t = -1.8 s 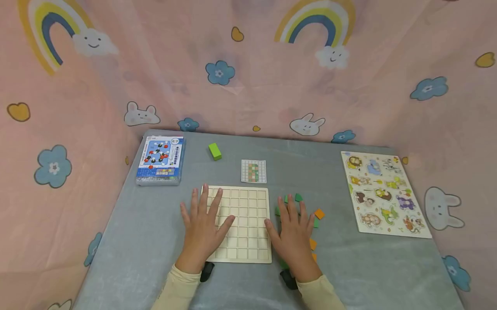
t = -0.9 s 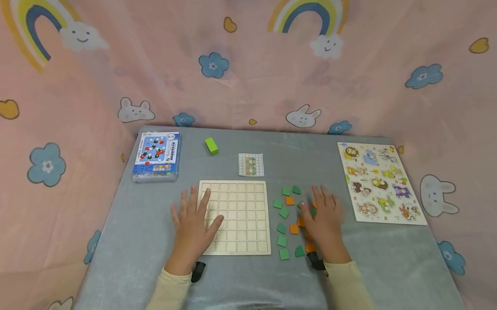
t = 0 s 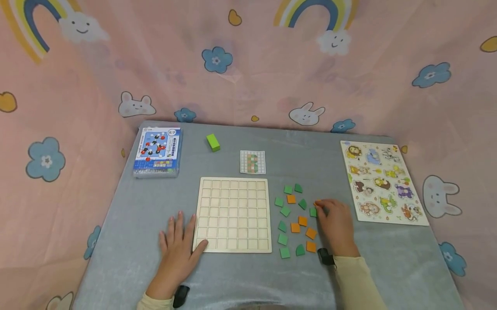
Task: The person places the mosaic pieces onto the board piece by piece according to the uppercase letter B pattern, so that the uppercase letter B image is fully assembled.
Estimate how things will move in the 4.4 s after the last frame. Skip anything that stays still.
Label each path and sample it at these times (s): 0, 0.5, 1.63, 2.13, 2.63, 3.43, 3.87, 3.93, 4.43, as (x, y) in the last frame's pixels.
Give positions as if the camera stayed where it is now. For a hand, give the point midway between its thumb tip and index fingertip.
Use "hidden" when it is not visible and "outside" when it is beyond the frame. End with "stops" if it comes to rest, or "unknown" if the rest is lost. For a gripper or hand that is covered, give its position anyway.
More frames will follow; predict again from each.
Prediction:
orange square tile: (317, 204) (317, 204) (315, 197) (248, 184) (224, 190) stops
right hand: (322, 204) (324, 204) (320, 198) (257, 188) (231, 193) stops

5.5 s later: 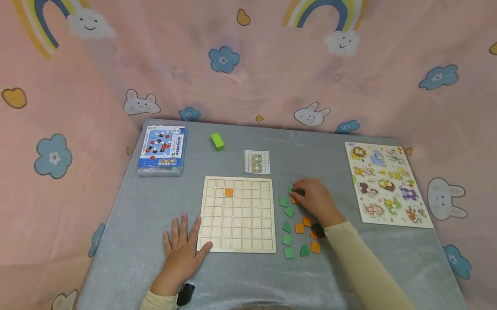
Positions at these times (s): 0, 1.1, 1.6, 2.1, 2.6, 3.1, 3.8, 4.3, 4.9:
green square tile: (291, 190) (288, 191) (244, 184) (235, 192) stops
right hand: (298, 192) (293, 190) (253, 189) (244, 195) (244, 196) (245, 196) (271, 182) (311, 186) (308, 192)

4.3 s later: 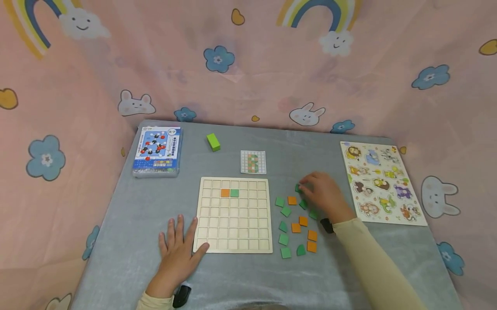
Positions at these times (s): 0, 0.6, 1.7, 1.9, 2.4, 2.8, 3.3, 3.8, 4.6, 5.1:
dark green quarter-circle tile: (298, 188) (298, 188) (267, 182) (250, 185) (242, 192) stops
right hand: (307, 186) (304, 192) (272, 187) (257, 190) (249, 197) (248, 195) (249, 197) (251, 193) (299, 195) (300, 203)

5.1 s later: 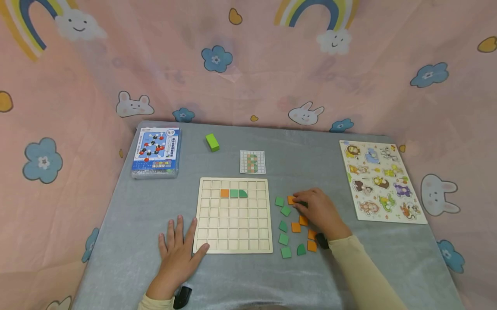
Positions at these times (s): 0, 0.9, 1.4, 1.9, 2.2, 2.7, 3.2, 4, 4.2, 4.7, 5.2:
orange square tile: (291, 200) (280, 194) (244, 201) stops
right hand: (300, 203) (288, 199) (253, 204) (251, 205) (251, 206) (252, 205) (283, 187) (308, 205) stops

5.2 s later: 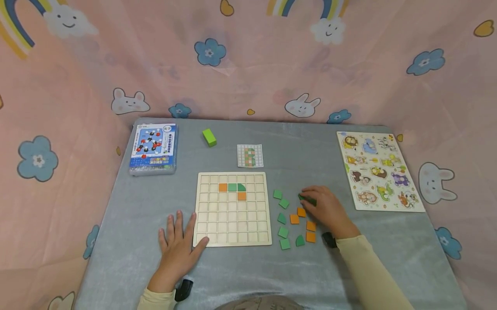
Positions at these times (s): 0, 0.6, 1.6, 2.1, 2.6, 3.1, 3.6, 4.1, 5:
dark green quarter-circle tile: (301, 197) (258, 201) (240, 206) stops
green square tile: (278, 195) (278, 195) (278, 195) (278, 195) (278, 195) (278, 195) (277, 195) (276, 195) (229, 202)
right hand: (307, 198) (265, 203) (248, 208) (248, 210) (251, 205) (282, 191) (286, 195) (285, 197) (239, 204)

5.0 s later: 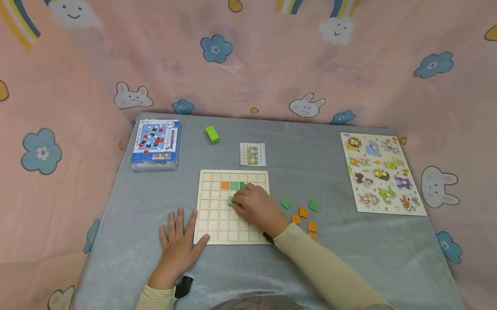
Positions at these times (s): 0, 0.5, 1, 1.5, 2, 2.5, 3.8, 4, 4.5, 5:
green square tile: (286, 203) (286, 203) (286, 203) (286, 203) (286, 203) (285, 203) (233, 193) (224, 191) stops
right hand: (241, 202) (241, 205) (243, 207) (243, 207) (247, 202) (291, 201) (241, 193) (233, 194) (232, 198) (233, 198)

